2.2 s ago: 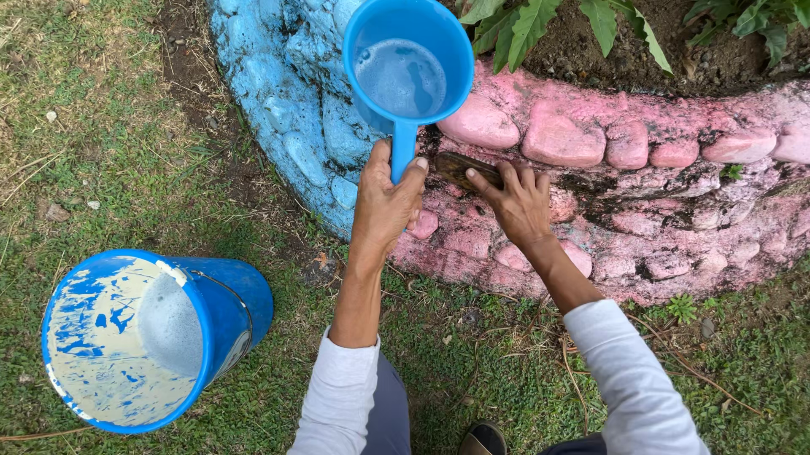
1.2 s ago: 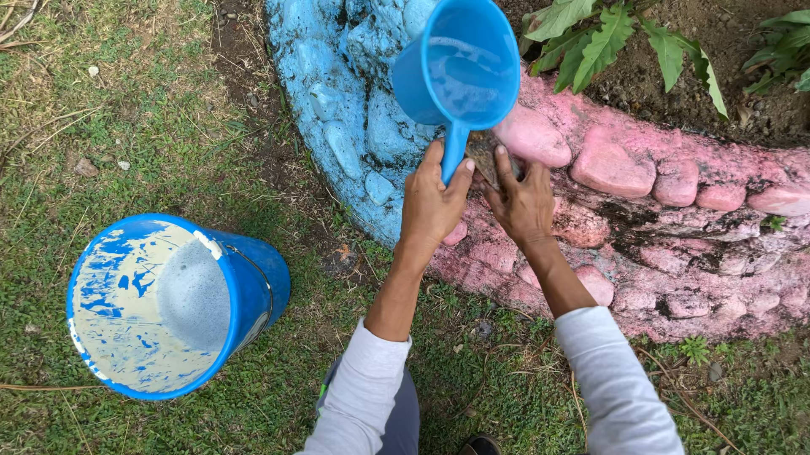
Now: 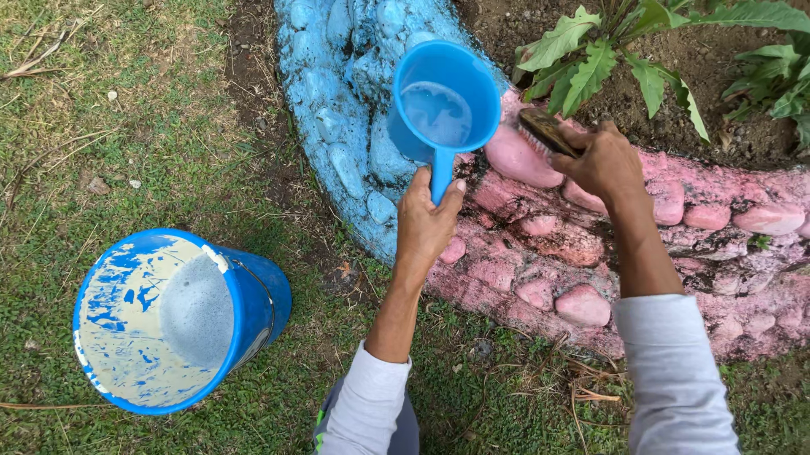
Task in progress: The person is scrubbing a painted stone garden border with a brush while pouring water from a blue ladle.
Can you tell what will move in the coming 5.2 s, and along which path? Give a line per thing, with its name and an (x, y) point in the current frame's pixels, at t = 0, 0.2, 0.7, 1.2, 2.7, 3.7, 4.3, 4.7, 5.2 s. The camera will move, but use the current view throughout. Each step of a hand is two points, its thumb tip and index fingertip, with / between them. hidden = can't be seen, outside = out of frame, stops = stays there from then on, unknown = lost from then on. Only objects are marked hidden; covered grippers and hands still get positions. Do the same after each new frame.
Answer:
blue plastic ladle: (443, 105) (460, 103) (484, 105) (520, 119) (369, 162) (408, 148) (410, 147) stops
wooden scrub brush: (549, 134) (542, 124) (553, 138) (573, 154) (560, 179) (550, 204) (553, 203) (567, 206) (572, 215)
left hand: (461, 183)/(450, 188) (473, 185)/(459, 196) (495, 197)/(484, 186) (526, 213)/(516, 194) (387, 185)/(395, 196) (420, 178)/(429, 191) (429, 175)/(432, 189) stops
right hand: (549, 164)/(560, 131) (538, 160)/(552, 125) (541, 163)/(558, 124) (553, 162)/(574, 137) (536, 201)/(571, 176) (565, 227)/(546, 214) (557, 226)/(542, 204) (576, 226)/(559, 208) (577, 236)/(563, 213)

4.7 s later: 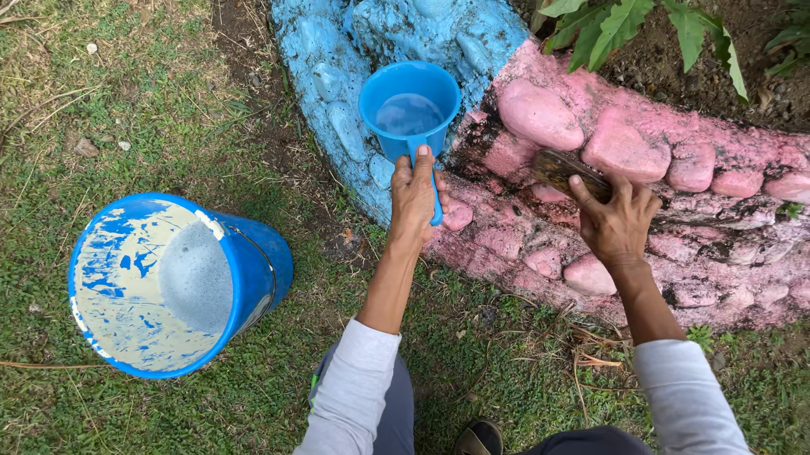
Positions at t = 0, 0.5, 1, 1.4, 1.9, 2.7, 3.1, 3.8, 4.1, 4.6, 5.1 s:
blue plastic ladle: (410, 111) (412, 114) (401, 116) (383, 103) (365, 107) (380, 113) (381, 115) (386, 109) (386, 101) (403, 100) (418, 94)
wooden scrub brush: (573, 177) (579, 187) (509, 201) (500, 153) (491, 154) (465, 168) (464, 169) (493, 132) (466, 164) (482, 169) (479, 164)
left hand: (425, 147)/(428, 163) (430, 149)/(431, 166) (417, 152)/(423, 163) (401, 142)/(410, 155) (384, 144)/(393, 159) (401, 150)/(409, 164) (401, 152)/(409, 169) (418, 155)/(414, 169) (423, 157)/(419, 167) (433, 158)/(428, 163) (439, 160)/(439, 168)
right hand: (581, 198)/(565, 179) (583, 208)/(570, 185) (514, 223)/(507, 198) (511, 190)/(504, 148) (510, 167)/(500, 135) (477, 171)/(466, 156) (478, 174)/(465, 154) (517, 137)/(507, 111) (476, 167)/(465, 148) (503, 170)/(486, 149) (490, 171)/(480, 148)

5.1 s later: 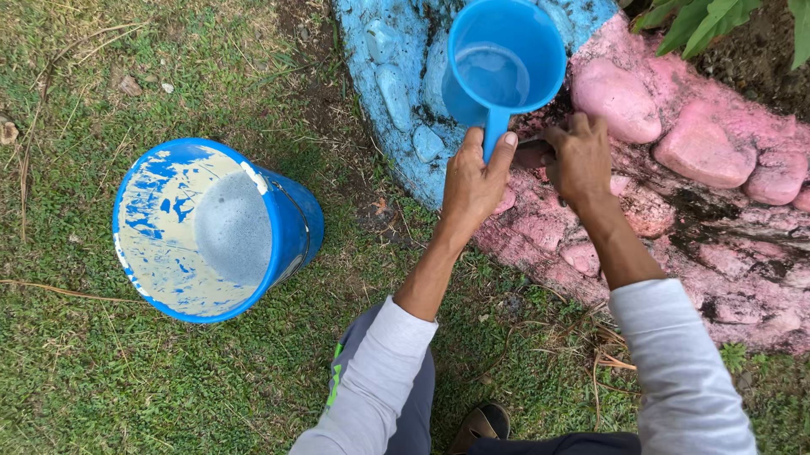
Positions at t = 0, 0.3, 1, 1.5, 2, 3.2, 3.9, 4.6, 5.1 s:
blue plastic ladle: (501, 63) (496, 44) (498, 36) (509, 55) (508, 69) (551, 152) (458, 140) (459, 144) (463, 150)
wooden scrub brush: (538, 150) (558, 148) (574, 148) (618, 147) (631, 98) (583, 193) (606, 154) (592, 164) (566, 159)
left hand: (511, 138)/(506, 147) (512, 131)/(493, 133) (512, 122)/(496, 129) (522, 143)/(501, 142) (518, 149)/(502, 153) (559, 246)/(548, 203) (463, 182)/(467, 188) (462, 173)/(464, 184) (471, 177)/(468, 187)
right hand: (549, 159)/(543, 133) (572, 160)/(576, 128) (585, 173)/(604, 147) (647, 158)/(664, 145) (663, 127)/(668, 97) (573, 209)/(574, 187) (630, 182)/(624, 162) (610, 171)/(599, 153) (577, 175)/(576, 161)

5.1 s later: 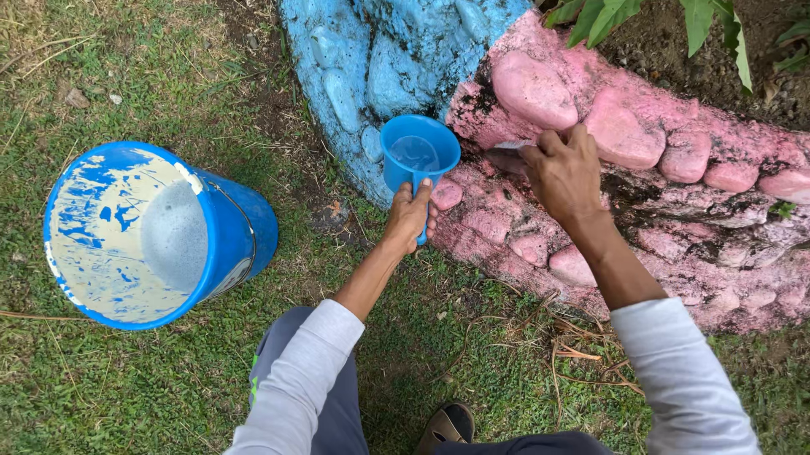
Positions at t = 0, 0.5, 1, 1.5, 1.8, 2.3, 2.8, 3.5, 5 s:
wooden scrub brush: (515, 158) (512, 177) (516, 170) (497, 173) (502, 156) (487, 158) (473, 154) (511, 179) (498, 220)
left hand: (429, 181)/(428, 191) (431, 194)/(431, 205) (428, 191)/(427, 200) (431, 189)/(430, 198) (432, 189)/(430, 197) (423, 185)/(420, 195) (426, 182)/(421, 193) (423, 179)/(423, 192) (436, 218)/(424, 211)
right hand: (527, 172)/(525, 159) (523, 190)/(524, 171) (529, 179)/(533, 151) (506, 180)/(508, 162) (513, 169)/(515, 149) (500, 168)/(498, 149) (482, 169)/(481, 147) (521, 191)/(526, 171) (507, 253)/(518, 215)

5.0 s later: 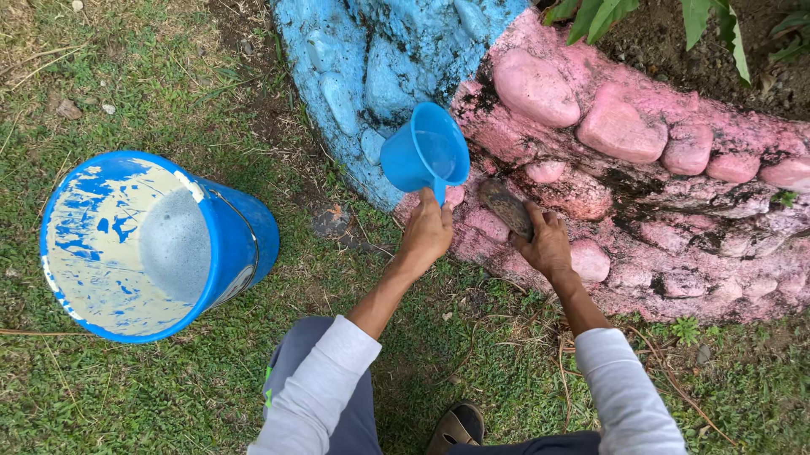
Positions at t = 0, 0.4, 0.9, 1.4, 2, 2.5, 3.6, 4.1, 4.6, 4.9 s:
blue plastic ladle: (425, 152) (432, 142) (413, 147) (424, 143) (404, 135) (404, 132) (400, 124) (365, 118) (357, 116) (360, 110)
wooden scrub brush: (506, 209) (486, 175) (482, 187) (488, 158) (478, 151) (480, 152) (497, 172) (461, 173) (443, 154) (448, 138)
left hand: (446, 207)/(434, 200) (455, 206)/(441, 193) (444, 205)/(426, 185) (445, 187)/(441, 178) (427, 168)/(423, 172) (428, 167)/(425, 170) (412, 164)/(416, 169) (394, 166)/(389, 166) stops
right hand: (516, 242)/(526, 203) (485, 198)/(479, 164) (494, 225)/(498, 187) (506, 178)/(480, 159) (496, 167)/(469, 151) (493, 176)/(474, 157) (503, 202)/(506, 171) (468, 201)/(473, 169) (461, 186)/(456, 151) (464, 164)/(442, 139)

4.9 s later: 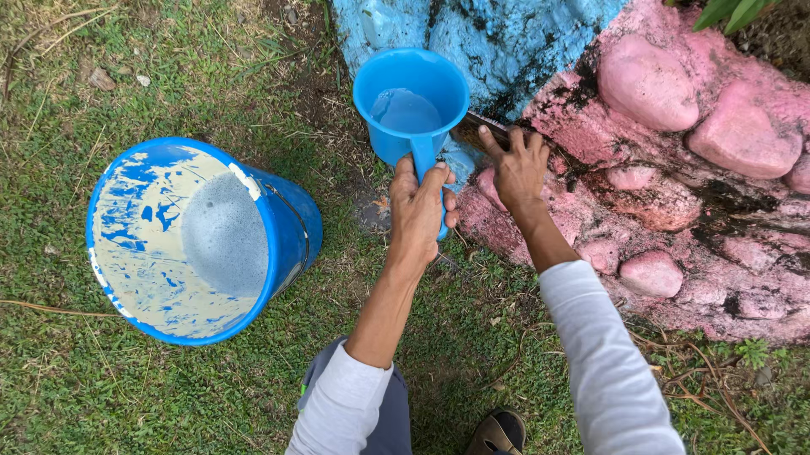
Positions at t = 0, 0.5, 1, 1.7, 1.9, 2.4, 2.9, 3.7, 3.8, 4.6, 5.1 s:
blue plastic ladle: (410, 106) (405, 104) (402, 101) (401, 103) (405, 96) (404, 106) (419, 105) (419, 114) (418, 101) (430, 89) (490, 50)
wooden scrub brush: (489, 133) (498, 103) (488, 123) (497, 113) (492, 95) (490, 117) (493, 94) (492, 114) (496, 97) (520, 161) (523, 168)
left hand: (443, 167)/(438, 161) (439, 162)/(432, 161) (433, 160)/(431, 161) (429, 163)/(430, 160) (431, 158)/(433, 157) (434, 161)/(433, 157) (445, 157)/(446, 155) (446, 165)/(447, 163) (445, 160)/(446, 162) (463, 159)/(459, 154) (507, 152)/(494, 118)
right hand: (505, 160)/(483, 134) (508, 137)/(495, 100) (492, 154)/(488, 118) (517, 127)/(496, 112) (495, 104)/(484, 101) (491, 114)/(502, 104) (505, 75)/(507, 71) (494, 90)/(501, 80) (501, 95)/(506, 80) (540, 187)/(528, 156) (515, 191)/(534, 181)

